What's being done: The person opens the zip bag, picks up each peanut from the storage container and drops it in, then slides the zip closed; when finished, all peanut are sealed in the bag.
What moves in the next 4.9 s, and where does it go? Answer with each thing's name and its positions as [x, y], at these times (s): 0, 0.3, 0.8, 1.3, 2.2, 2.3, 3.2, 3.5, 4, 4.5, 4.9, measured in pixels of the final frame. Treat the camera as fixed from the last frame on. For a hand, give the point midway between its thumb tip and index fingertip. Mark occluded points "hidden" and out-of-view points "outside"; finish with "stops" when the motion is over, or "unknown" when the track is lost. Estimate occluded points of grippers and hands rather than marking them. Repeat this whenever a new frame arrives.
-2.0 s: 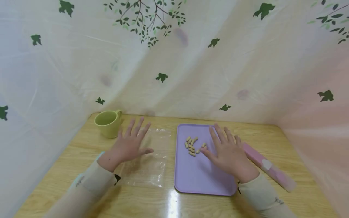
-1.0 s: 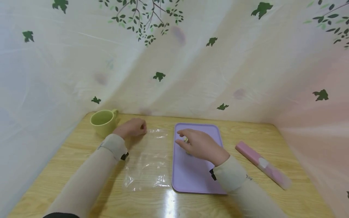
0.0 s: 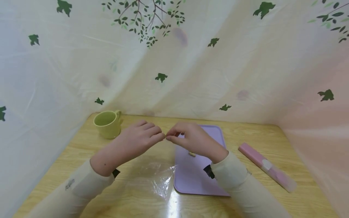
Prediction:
clear plastic zip bag: [152, 168] [152, 169] [153, 170] [154, 165] [157, 164] [157, 164] [158, 155] [155, 152] [140, 146] [142, 150] [142, 157]
left hand: [160, 137] [160, 139] [162, 142] [159, 140] [160, 141] [160, 142] [150, 149] [146, 148] [150, 140] [157, 138] [160, 146]
right hand: [167, 139] [169, 143] [169, 148] [167, 144] [163, 144] [163, 144] [179, 130] [178, 137] [173, 149] [178, 151] [176, 150]

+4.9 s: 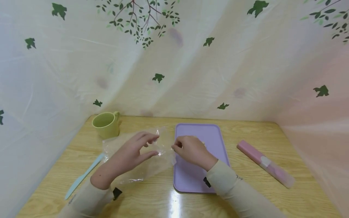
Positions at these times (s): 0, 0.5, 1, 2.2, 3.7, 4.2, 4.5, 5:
clear plastic zip bag: [141, 157] [145, 158] [146, 157] [144, 157] [146, 157] stops
peanut in shell: hidden [204, 147] [204, 147] [203, 147] [173, 145] hidden hidden hidden
left hand: [159, 146] [157, 139] [158, 139] [156, 142] [158, 145] [158, 144] stops
right hand: [174, 149] [191, 125] [206, 130] [204, 149] [174, 146] [186, 132] [197, 130] [202, 143]

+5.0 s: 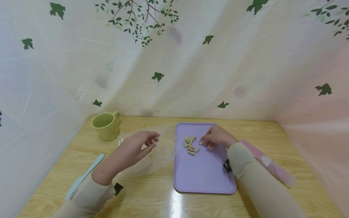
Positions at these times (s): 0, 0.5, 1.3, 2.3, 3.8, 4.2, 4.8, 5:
peanut in shell: [201, 143] [200, 143] [199, 138] [171, 148] hidden hidden hidden hidden
right hand: [203, 142] [200, 144] [200, 139] [173, 148] [195, 134] [198, 142] [197, 151] [196, 151]

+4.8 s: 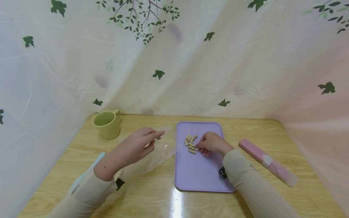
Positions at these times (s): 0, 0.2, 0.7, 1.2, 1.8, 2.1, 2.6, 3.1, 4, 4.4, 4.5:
peanut in shell: [197, 149] [197, 149] [198, 148] [199, 141] [186, 136] [181, 139] hidden hidden hidden hidden hidden
right hand: [198, 148] [198, 149] [199, 147] [200, 141] [187, 137] [182, 139] [178, 139] [185, 135] [196, 131] [196, 136] [196, 136]

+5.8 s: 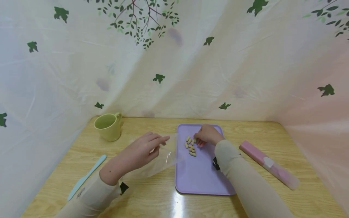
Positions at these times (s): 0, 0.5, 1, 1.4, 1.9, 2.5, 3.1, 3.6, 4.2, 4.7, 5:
peanut in shell: [195, 140] [198, 140] [194, 142] [184, 146] [179, 148] hidden hidden hidden hidden hidden hidden
right hand: [196, 140] [198, 138] [194, 138] [185, 145] [180, 149] [184, 144] [192, 135] [195, 151] [193, 156] [193, 156] [194, 152]

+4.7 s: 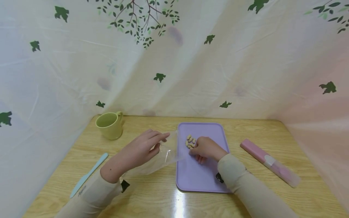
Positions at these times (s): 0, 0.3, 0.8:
peanut in shell: [191, 152] [192, 148] [191, 141]
right hand: [193, 155] [195, 150] [194, 144]

